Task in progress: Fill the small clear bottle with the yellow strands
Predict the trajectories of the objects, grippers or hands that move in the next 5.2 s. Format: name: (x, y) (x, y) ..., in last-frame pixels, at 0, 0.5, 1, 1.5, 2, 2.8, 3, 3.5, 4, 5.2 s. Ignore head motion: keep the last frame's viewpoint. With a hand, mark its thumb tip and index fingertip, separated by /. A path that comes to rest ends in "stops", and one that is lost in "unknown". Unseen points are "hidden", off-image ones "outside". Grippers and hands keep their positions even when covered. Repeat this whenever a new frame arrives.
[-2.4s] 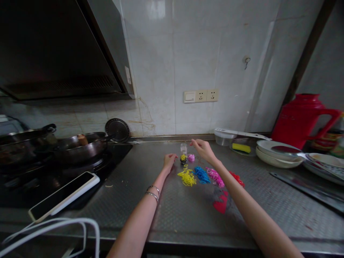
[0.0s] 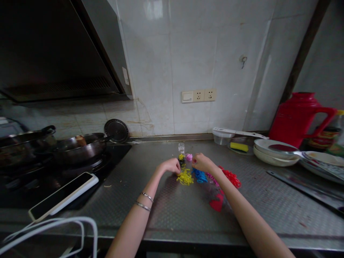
pinch of yellow strands: (180, 173) (177, 150) (182, 139) (182, 143) hidden hidden hidden hidden hidden hidden
left hand: (179, 173)/(181, 174) (174, 150)/(175, 151) (182, 140)/(182, 140) (182, 144)/(182, 144) (180, 143)/(179, 142) (176, 164)/(176, 165) (177, 167)/(178, 167) (180, 170)/(182, 169) (180, 169)/(182, 169) (177, 145)/(178, 146)
right hand: (194, 164)/(194, 165) (194, 163)/(194, 164) (194, 163)/(194, 164) (194, 164)/(193, 164) (194, 164)/(193, 164) (187, 166)/(184, 166) (186, 166)/(184, 166) (187, 165)/(185, 166) stops

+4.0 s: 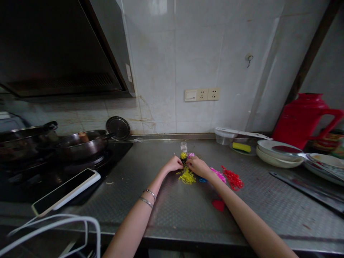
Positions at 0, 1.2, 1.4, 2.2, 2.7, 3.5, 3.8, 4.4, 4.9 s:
left hand: (183, 168)/(184, 168) (181, 144)/(181, 145) (182, 142)/(183, 142) (175, 155)/(176, 156) (174, 157)/(175, 158) (176, 161)/(177, 162) (180, 172)/(180, 172) (183, 176)/(183, 174) (182, 176)/(184, 175)
right hand: (188, 165)/(186, 164) (190, 164)/(187, 162) (190, 161)/(187, 162) (189, 160)/(188, 162) (191, 151)/(190, 149) (187, 144)/(185, 136) (192, 166)/(189, 166) (191, 181)/(190, 176) (191, 178)/(189, 177)

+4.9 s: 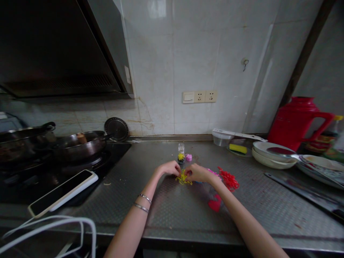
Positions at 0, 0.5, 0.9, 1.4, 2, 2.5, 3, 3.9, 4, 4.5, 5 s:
pinch of yellow strands: (181, 173) (179, 157) (181, 140) (182, 144) hidden hidden hidden hidden hidden hidden hidden
pinch of yellow strands: hidden hidden hidden hidden hidden hidden (182, 173) (183, 168) (183, 165) (184, 143) (180, 141)
left hand: (179, 177)/(181, 176) (177, 158)/(178, 159) (181, 141)/(180, 142) (181, 144)/(181, 144) (176, 146)/(176, 148) (172, 158)/(172, 159) (170, 160)/(172, 159) stops
right hand: (188, 179)/(186, 178) (189, 180)/(186, 179) (189, 179)/(185, 178) (189, 179)/(186, 178) (188, 178)/(184, 177) (189, 178)/(186, 179) (185, 174)/(182, 173) (185, 170)/(183, 169) (185, 167)/(183, 166) (185, 143)/(184, 142) (180, 142)/(180, 140)

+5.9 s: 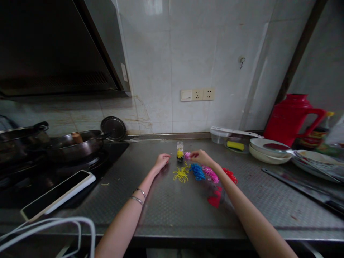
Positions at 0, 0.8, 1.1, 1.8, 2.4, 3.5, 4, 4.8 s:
left hand: (169, 159)/(171, 157) (169, 160)/(171, 158) (169, 159)/(172, 158) (169, 159)/(172, 158) (169, 159)/(172, 158) (171, 160)/(174, 161) (182, 177)/(181, 173) (182, 164)/(182, 163)
right hand: (191, 159)/(189, 158) (190, 166)/(185, 164) (190, 161)/(186, 161) (188, 164)/(184, 163) (189, 146)/(187, 143) (189, 150)/(187, 151) (190, 160)/(188, 162) (189, 161)/(187, 163)

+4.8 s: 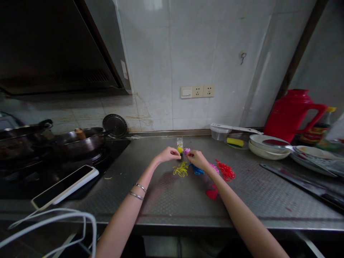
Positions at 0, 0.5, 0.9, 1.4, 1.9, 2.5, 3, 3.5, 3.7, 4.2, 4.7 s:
pinch of yellow strands: (181, 159) (179, 138) (180, 139) (181, 139) hidden hidden hidden hidden hidden hidden hidden
pinch of yellow strands: hidden hidden hidden hidden hidden hidden hidden (180, 166) (180, 165) (178, 166) (180, 148)
left hand: (181, 159)/(181, 158) (180, 135)/(178, 136) (181, 137)/(180, 137) (182, 137)/(181, 137) (170, 142)/(169, 146) (166, 148)/(167, 152) stops
right hand: (188, 157)/(187, 158) (188, 155)/(187, 157) (188, 155)/(186, 157) (188, 155)/(186, 157) (188, 159)/(183, 159) (187, 160)/(182, 159) (180, 168)/(179, 164) (182, 167)/(180, 165) (182, 168)/(180, 166) (182, 165)/(179, 166) (181, 148)/(181, 149)

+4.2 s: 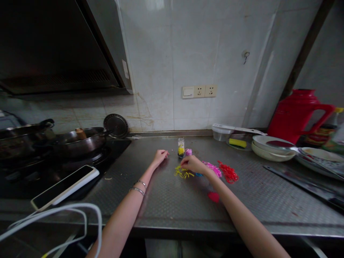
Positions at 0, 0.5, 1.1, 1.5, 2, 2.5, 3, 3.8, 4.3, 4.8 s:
pinch of yellow strands: (180, 167) (182, 149) (181, 134) (181, 137) hidden hidden hidden hidden hidden hidden
left hand: (167, 152)/(169, 155) (167, 151)/(168, 155) (166, 152)/(168, 155) (167, 152)/(168, 155) (167, 151)/(168, 155) (167, 152)/(169, 155) (166, 152)/(168, 155) (179, 169)/(179, 167) (179, 169)/(179, 170) (178, 172)/(179, 171)
right hand: (183, 166)/(181, 167) (183, 149)/(183, 150) (182, 134)/(182, 135) (182, 137)/(182, 137) (186, 139)/(185, 138) (189, 142)/(186, 139) (186, 142)/(183, 139) (195, 152)/(191, 151) (194, 155)/(190, 154) (194, 156)/(189, 155)

